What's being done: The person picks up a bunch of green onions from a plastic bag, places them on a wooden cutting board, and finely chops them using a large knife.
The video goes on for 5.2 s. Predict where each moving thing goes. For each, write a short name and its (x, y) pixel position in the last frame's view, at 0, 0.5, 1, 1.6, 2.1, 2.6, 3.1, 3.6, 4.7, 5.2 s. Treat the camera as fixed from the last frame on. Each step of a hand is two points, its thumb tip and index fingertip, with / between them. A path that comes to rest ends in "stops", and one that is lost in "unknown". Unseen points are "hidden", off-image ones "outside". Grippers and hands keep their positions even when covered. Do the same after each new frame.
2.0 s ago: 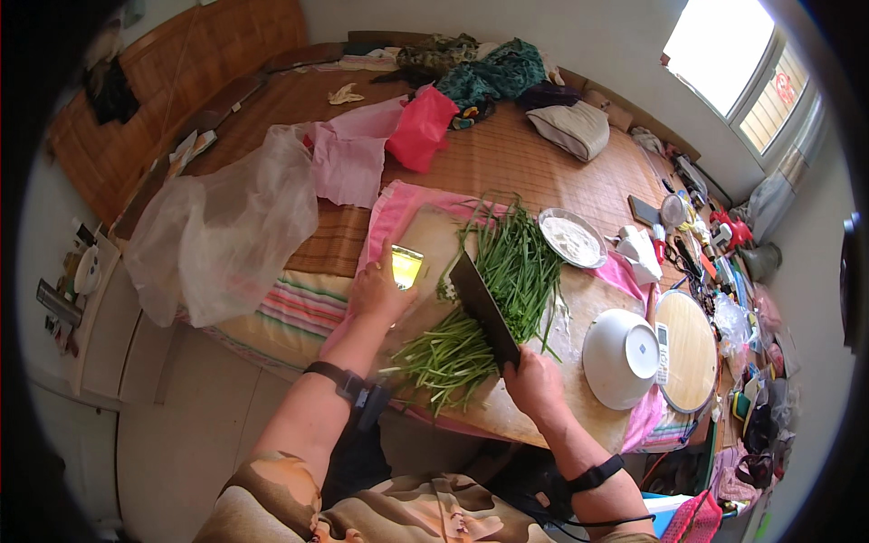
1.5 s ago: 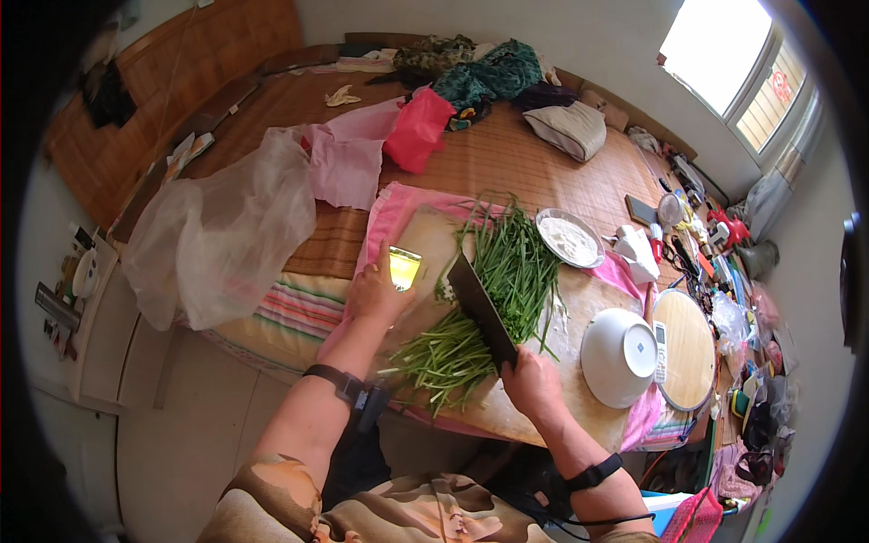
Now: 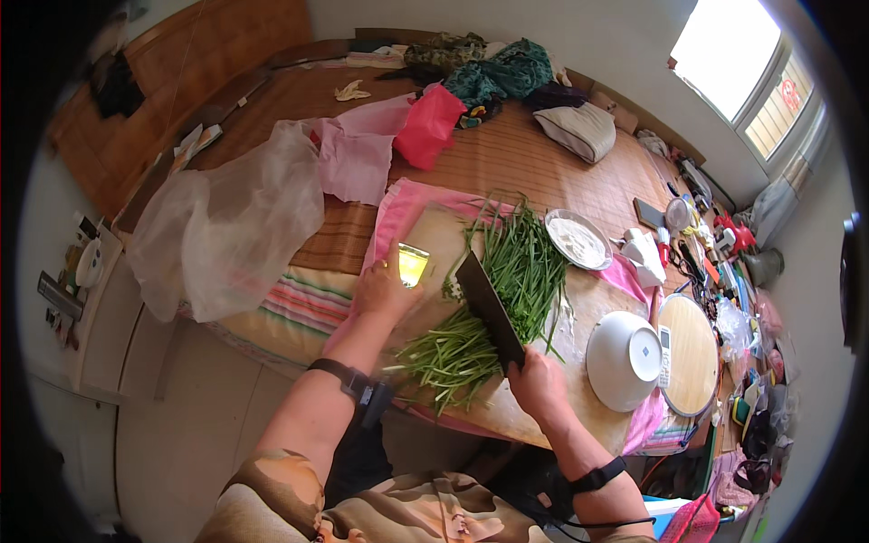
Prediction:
black smartphone: (410, 267) (392, 256) (332, 235) (325, 249) stops
large dark cleaver: (489, 307) (489, 308) (486, 305) (485, 302) (501, 292) (513, 309) (501, 314) (493, 322) (486, 319) (513, 288)
bunch of green onion stalks: (452, 354) (452, 354) (452, 354) (463, 344) (462, 332) (466, 333) (463, 334) (460, 342) (463, 343) (476, 326)
left hand: (415, 285)/(391, 237) (395, 280)/(375, 223) (361, 251)/(341, 202) (486, 384)/(462, 306) (464, 358)/(452, 296) (475, 371)/(452, 294) (474, 370)/(450, 296) (472, 368)/(454, 309) (467, 369)/(453, 314) (478, 361)/(464, 300)
right hand: (511, 363)/(521, 363) (512, 364)/(523, 364) (511, 365)/(519, 361) (510, 359)/(516, 358) (520, 356)/(528, 353) (530, 370)/(538, 364) (519, 375)/(527, 372) (520, 378)/(528, 376) (519, 372)/(526, 372) (529, 349)/(538, 345)

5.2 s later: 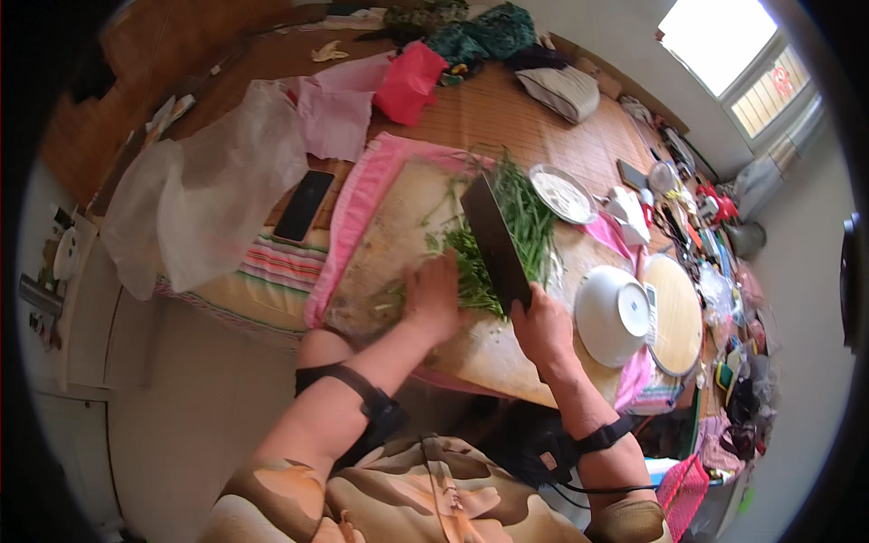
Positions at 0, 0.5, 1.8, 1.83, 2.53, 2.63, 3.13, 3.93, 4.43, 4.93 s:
large dark cleaver: (496, 242) (478, 271) (454, 252) (454, 254) (473, 271) (471, 269) (478, 245) (474, 269) (473, 271) (450, 257)
bunch of green onion stalks: (459, 282) (452, 291) (444, 290) (443, 291) (451, 292) (451, 292) (458, 290) (452, 296) (451, 296) (453, 304)
left hand: (462, 319)/(445, 256) (454, 319)/(440, 265) (452, 316)/(441, 269) (451, 316)/(440, 270) (457, 318)/(437, 267) (454, 320)/(437, 269) (463, 325)/(440, 262) (459, 311)/(440, 267) (459, 299)/(441, 260) (448, 302)/(440, 281)
right hand: (514, 304)/(523, 300) (511, 326)/(519, 325) (493, 313)/(497, 314) (490, 311)/(493, 311) (508, 328)/(516, 327) (507, 325)/(513, 325) (505, 304)/(515, 299) (505, 328)/(514, 319) (504, 329)/(512, 329) (485, 318)/(495, 314)

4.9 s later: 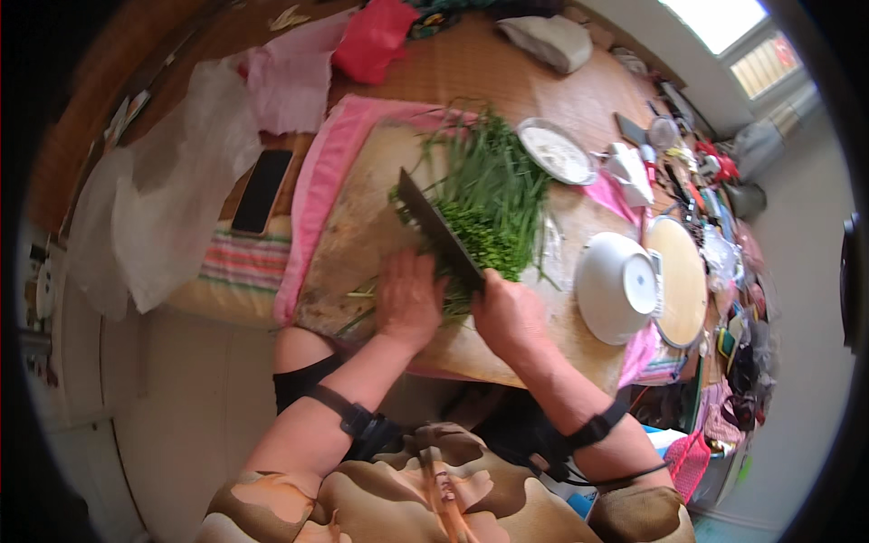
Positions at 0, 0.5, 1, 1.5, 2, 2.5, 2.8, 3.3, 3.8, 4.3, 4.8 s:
large dark cleaver: (440, 229) (469, 240) (452, 229) (473, 229) (458, 238) (484, 216) (468, 243) (456, 244) (469, 218) (459, 244) (479, 221)
left hand: (440, 279)/(430, 257) (447, 271)/(438, 250) (440, 271)/(441, 262) (466, 319)/(454, 266) (450, 300)/(450, 273) (463, 299)/(443, 233) (453, 296)/(435, 248) (452, 306)/(445, 264) (458, 303)/(446, 261) (448, 301)/(443, 267) (465, 303)/(451, 261)
right hand: (483, 298)/(494, 293) (502, 308)/(513, 298) (488, 295)/(492, 292) (506, 301)/(517, 289) (492, 301)/(499, 302) (511, 287)/(519, 278) (500, 311)/(510, 303) (495, 308)/(505, 303) (505, 290)/(513, 285) (502, 305)/(507, 304) (509, 290)/(517, 284)

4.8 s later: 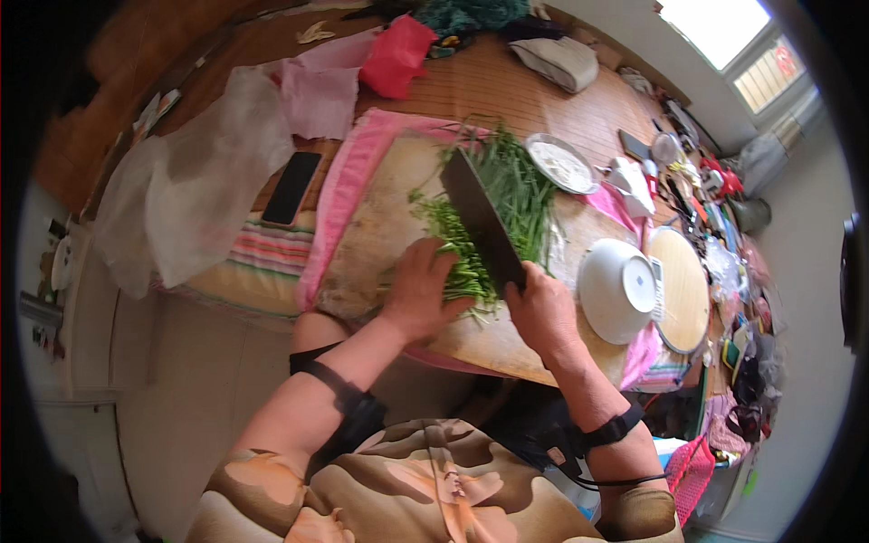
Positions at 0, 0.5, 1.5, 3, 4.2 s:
large dark cleaver: (481, 220) (464, 247) (471, 252) (528, 249) (544, 259)
bunch of green onion stalks: (459, 276) (452, 284) (452, 279) (444, 265) (460, 265)
left hand: (468, 297)/(455, 256) (450, 293)/(449, 270) (456, 300)/(456, 278) (450, 287)/(436, 225) (477, 295)/(452, 225)
right hand: (508, 283)/(516, 278) (501, 301)/(508, 302) (504, 306)/(512, 306) (541, 317)/(547, 311) (555, 325)/(557, 316)

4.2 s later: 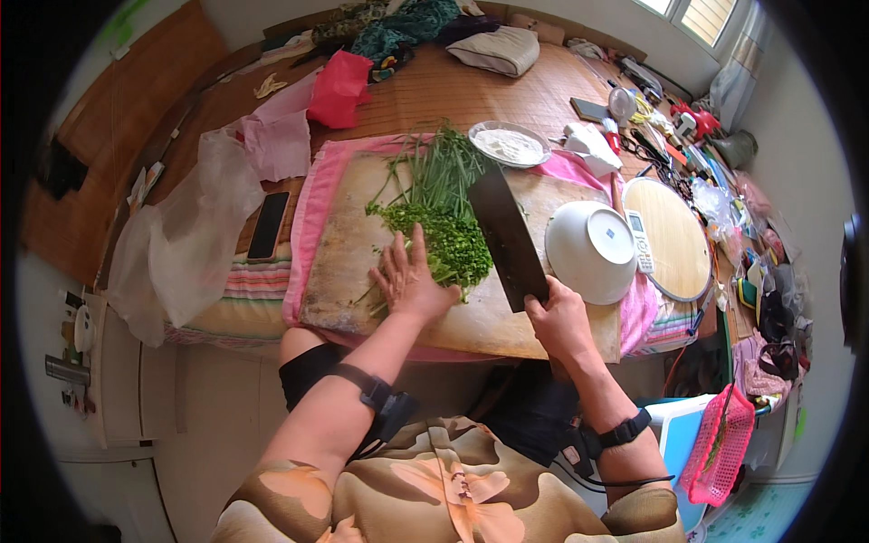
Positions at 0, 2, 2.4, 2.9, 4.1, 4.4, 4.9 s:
large dark cleaver: (506, 236) (430, 222) (431, 243) (434, 221) (420, 214) (425, 237) (408, 230)
bunch of green onion stalks: (432, 261) (420, 270) (420, 275) (423, 269) (410, 267) (417, 268) (410, 273)
left hand: (455, 286)/(415, 225) (426, 297)/(391, 245) (419, 297)/(398, 252) (425, 295)/(398, 247) (414, 288)/(391, 249) stops
right hand: (532, 299)/(535, 290) (469, 269)/(479, 266) (469, 286)/(479, 283) (466, 271)/(473, 265) (464, 266)/(473, 261) (464, 284)/(475, 278) (453, 274)/(464, 270)

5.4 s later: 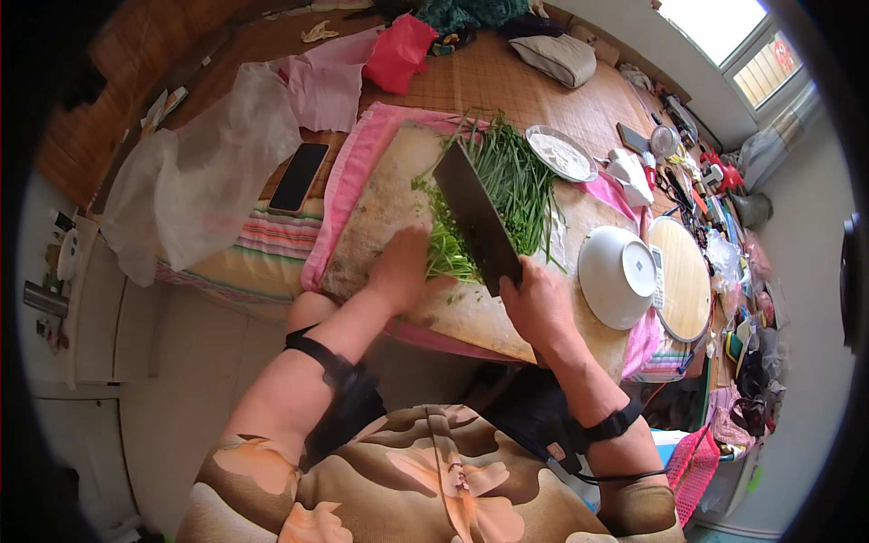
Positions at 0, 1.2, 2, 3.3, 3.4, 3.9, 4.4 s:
large dark cleaver: (475, 214) (474, 208) (447, 221) (469, 226) (469, 234) (460, 241) (460, 223)
bunch of green onion stalks: (443, 252) (450, 255) (449, 259) (443, 263) (450, 274) (450, 272) (450, 264)
left hand: (448, 274)/(426, 221) (458, 277)/(446, 249) (451, 274)/(447, 260) (444, 267)/(442, 234) (452, 299)/(457, 261) (446, 286)/(445, 273) (449, 282)/(447, 264)
right hand: (504, 277)/(514, 274) (506, 270)/(515, 265) (483, 275)/(493, 274) (503, 288)/(515, 287) (497, 296)/(508, 289) (498, 298)/(505, 297) (494, 274)/(502, 273)

